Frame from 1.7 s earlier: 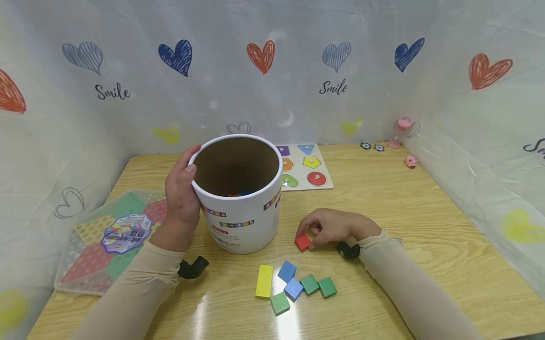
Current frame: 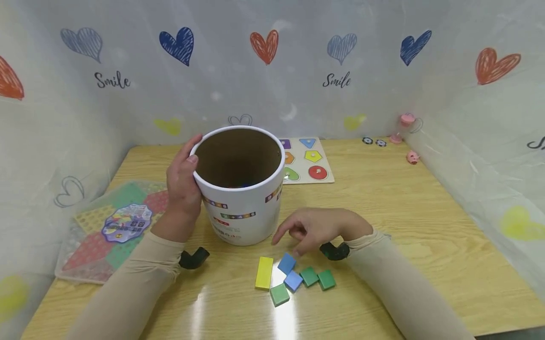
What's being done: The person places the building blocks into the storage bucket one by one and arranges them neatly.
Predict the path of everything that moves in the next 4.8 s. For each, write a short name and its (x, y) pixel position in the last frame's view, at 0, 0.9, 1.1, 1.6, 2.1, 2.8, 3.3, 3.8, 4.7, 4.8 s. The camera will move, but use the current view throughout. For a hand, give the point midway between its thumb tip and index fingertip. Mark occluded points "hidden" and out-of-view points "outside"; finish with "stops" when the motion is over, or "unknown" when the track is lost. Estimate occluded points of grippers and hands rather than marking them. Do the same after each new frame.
blue rectangular block: (287, 263) (294, 235) (302, 223) (273, 162) hidden hidden hidden hidden hidden hidden
long yellow block: (264, 273) (264, 273) (264, 273) (264, 273) (264, 273) (262, 273) (296, 224) (292, 163) hidden hidden
right hand: (282, 250) (296, 234) (304, 221) (275, 165) (279, 172) (263, 269) (295, 225) (293, 172) (274, 287) (276, 295)

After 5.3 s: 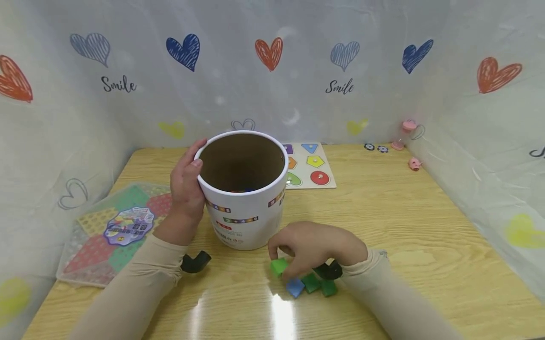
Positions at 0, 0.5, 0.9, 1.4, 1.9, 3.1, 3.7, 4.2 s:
light green square block: (280, 267) (274, 179) hidden hidden hidden hidden hidden hidden
blue square block: (295, 287) (295, 287) (295, 287) (295, 287) (293, 287) (282, 183) (254, 187) hidden
right hand: (278, 272) (270, 189) (275, 166) (279, 258) (292, 288) (282, 188) (283, 176) (302, 277)

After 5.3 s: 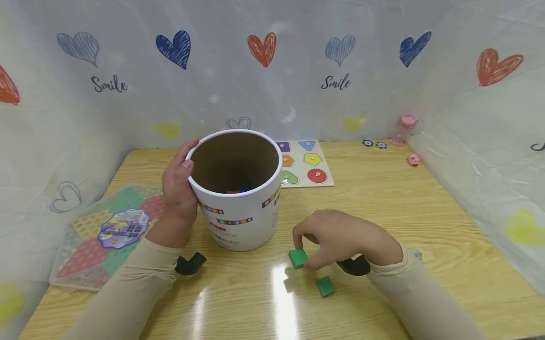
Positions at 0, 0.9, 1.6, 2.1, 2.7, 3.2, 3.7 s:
dark green square block: (298, 258) (260, 160) hidden hidden hidden hidden hidden
dark green square block: (325, 286) (325, 286) (325, 286) (325, 286) (321, 283) (321, 279) (299, 253)
right hand: (302, 261) (263, 170) (273, 205) (319, 286) (322, 286) (323, 277) (297, 258)

